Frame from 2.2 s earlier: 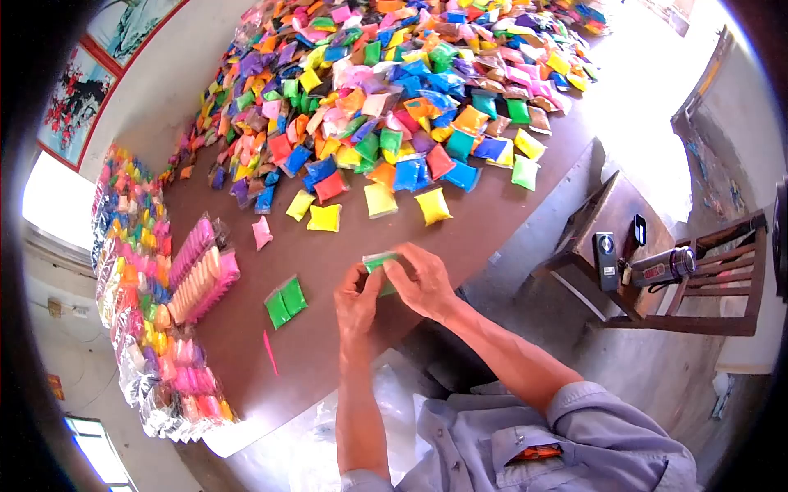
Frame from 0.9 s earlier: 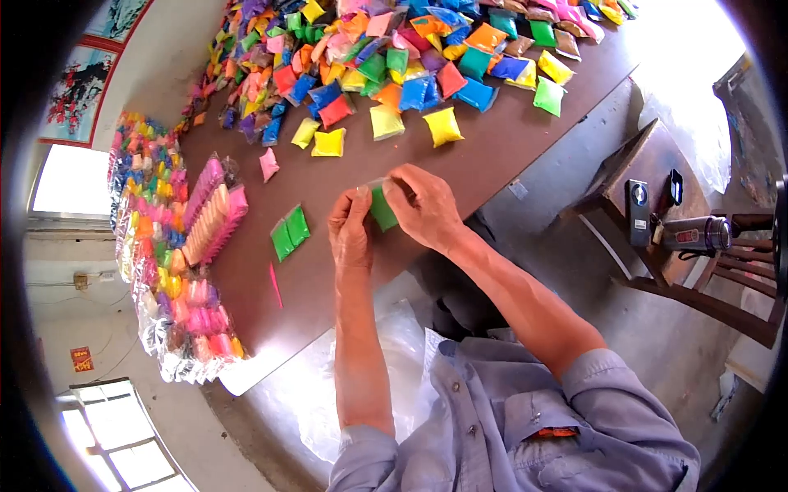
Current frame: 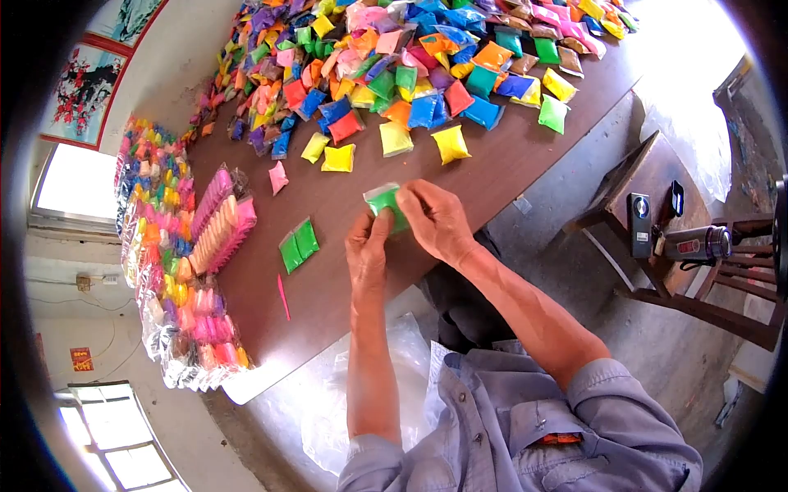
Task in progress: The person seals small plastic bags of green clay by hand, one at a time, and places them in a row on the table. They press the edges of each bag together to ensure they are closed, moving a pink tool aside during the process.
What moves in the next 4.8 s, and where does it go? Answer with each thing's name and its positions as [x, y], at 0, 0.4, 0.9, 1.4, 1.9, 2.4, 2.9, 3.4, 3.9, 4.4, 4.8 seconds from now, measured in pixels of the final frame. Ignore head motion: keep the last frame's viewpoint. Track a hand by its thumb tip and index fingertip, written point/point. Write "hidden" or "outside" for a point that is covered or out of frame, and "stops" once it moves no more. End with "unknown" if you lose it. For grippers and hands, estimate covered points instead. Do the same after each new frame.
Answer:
small bag of green clay: [388, 207] [384, 198] [386, 196] [385, 202] [386, 211] [390, 217] [392, 222] [394, 224] [398, 226] [393, 221] [389, 219]
left hand: [384, 212]/[390, 207] [390, 212]/[394, 211] [386, 213]/[393, 218] [385, 214]/[388, 214] [385, 215]/[387, 213] [380, 217]/[383, 208] [377, 216]/[380, 210] [378, 218]/[383, 212] [384, 218]/[389, 212] [374, 215]/[383, 211] [365, 216]/[375, 215]
right hand: [401, 197]/[405, 196] [400, 203]/[403, 198] [399, 199]/[404, 199] [398, 205]/[405, 204] [396, 208]/[403, 204] [398, 208]/[402, 205] [397, 213]/[400, 206] [398, 213]/[401, 207] [401, 206]/[402, 205] [397, 212]/[398, 207] [395, 212]/[399, 210]

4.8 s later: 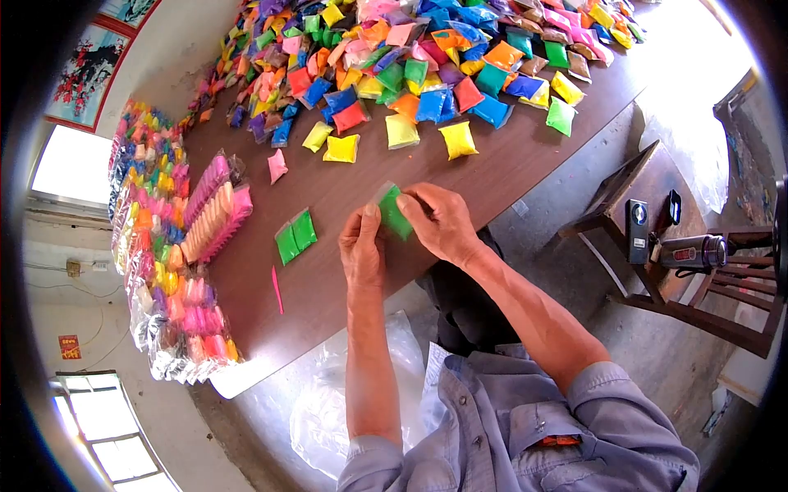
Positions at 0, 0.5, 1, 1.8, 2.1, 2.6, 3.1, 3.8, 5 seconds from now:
small bag of green clay: [394, 212] [389, 202] [386, 198] [388, 194] [392, 198] [393, 209] [398, 217] [395, 214] [404, 237]
left hand: [369, 207]/[379, 207] [385, 212]/[390, 204] [391, 210]/[399, 210] [395, 213]/[397, 218] [392, 213]/[394, 226] [385, 215]/[390, 221] [385, 216]/[388, 219] [368, 224]/[366, 215] [269, 299]/[266, 300]
right hand: [401, 204]/[404, 202] [403, 197]/[406, 198] [403, 199]/[405, 199] [399, 194]/[404, 196] [398, 196]/[399, 197] [395, 202]/[396, 202] [400, 205]/[399, 206] [407, 201]/[407, 203] [419, 249]/[414, 234]

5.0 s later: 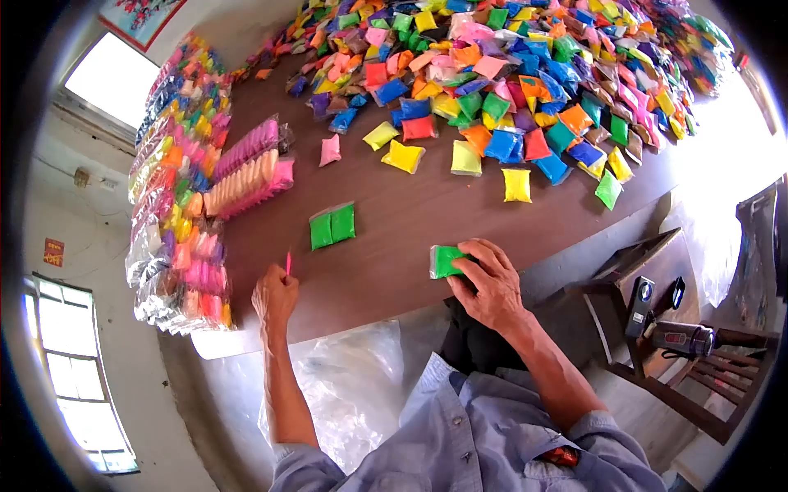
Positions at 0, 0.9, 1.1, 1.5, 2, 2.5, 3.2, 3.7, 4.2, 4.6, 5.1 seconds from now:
pink plastic tool: [288, 273] [430, 264] [446, 256] [449, 261] [429, 271] [432, 262] [436, 256] [452, 264] [433, 259] [424, 254] [444, 245]
left hand: [285, 278]/[282, 278] [427, 267]/[423, 268] [438, 262]/[436, 265] [439, 269]/[435, 272] [425, 278]/[423, 280] [428, 268]/[424, 270] [431, 262]/[426, 263] [441, 268]/[437, 268] [429, 266]/[425, 264] [421, 257]/[419, 254] [439, 249]/[437, 245]

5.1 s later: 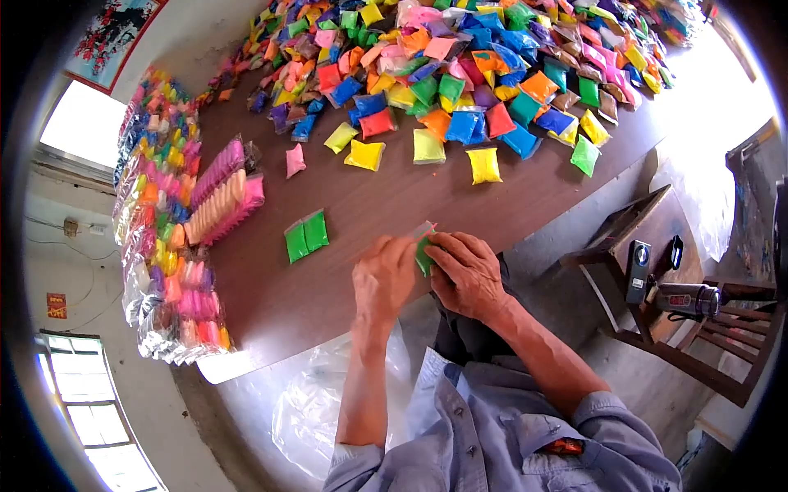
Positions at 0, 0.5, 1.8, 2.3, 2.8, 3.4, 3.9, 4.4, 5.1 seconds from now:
small bag of green clay: [424, 250] [424, 248] [422, 250] [419, 251] [417, 251] [416, 251] [418, 252] [416, 254] [369, 228]
pink plastic tool: [415, 240] [415, 240] [403, 271] [395, 277] [364, 281] [298, 295] stops
left hand: [410, 244]/[407, 241] [405, 245]/[402, 243] [401, 280]/[399, 280] [392, 285]/[389, 286] [365, 290]/[363, 291] [299, 300]/[300, 302] stops
right hand: [439, 269]/[431, 249] [437, 270]/[429, 249] [432, 269]/[429, 245] [433, 264]/[429, 246] [430, 263]/[428, 247] [421, 284]/[425, 251] [427, 283]/[425, 254] [427, 284]/[425, 256] [376, 245]/[364, 228]

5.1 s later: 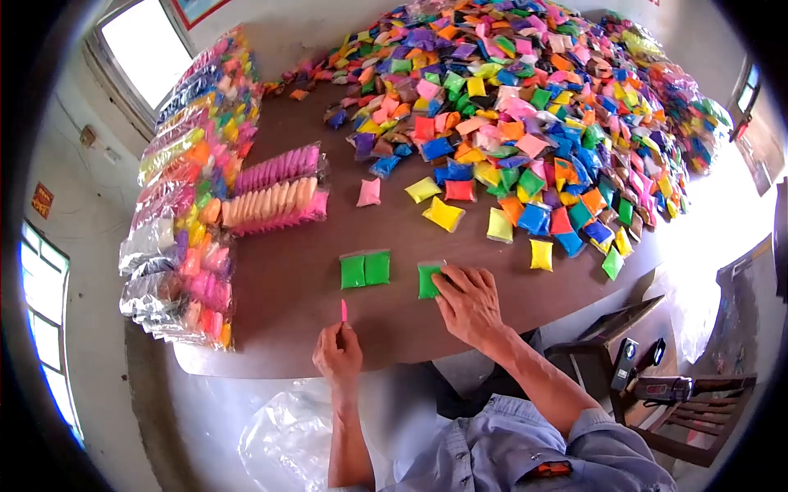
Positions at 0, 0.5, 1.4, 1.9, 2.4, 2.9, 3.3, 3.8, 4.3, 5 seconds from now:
small bag of green clay: [432, 280] [408, 263] stops
small bag of green clay: [531, 182] [531, 182] [531, 182] [531, 182] [533, 184] [471, 296] [467, 318] [452, 308] [458, 316] [449, 316]
left hand: [344, 325]/[342, 326] [344, 327]/[343, 326] [344, 325]/[343, 325] [345, 326]/[343, 326] [344, 326]/[344, 327] [350, 324]/[345, 321] [460, 335]/[464, 310] [452, 318]/[441, 325] [457, 319]/[450, 318] [451, 302]/[445, 315]
right hand: [444, 297]/[440, 280] [415, 278]/[408, 258] [428, 281]/[431, 254] [532, 223]/[538, 217] [547, 191]/[552, 188] [488, 297]/[487, 297] [476, 310]/[477, 313] [472, 317]/[473, 306] [470, 319]/[470, 312] [468, 310]/[468, 303]

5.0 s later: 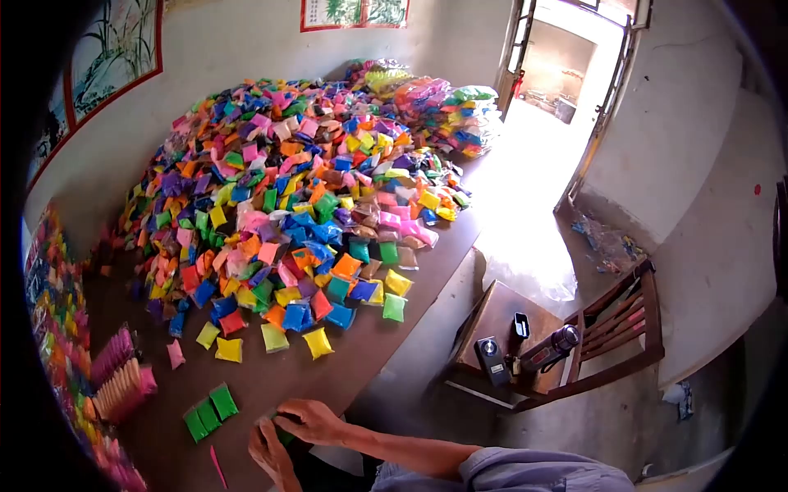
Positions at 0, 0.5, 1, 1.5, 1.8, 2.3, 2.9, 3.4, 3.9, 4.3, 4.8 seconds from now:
small bag of green clay: [276, 429] [269, 420] [268, 417] [266, 414] [265, 411] [267, 414] [271, 421] [276, 430] [276, 433] [276, 427] [273, 424]

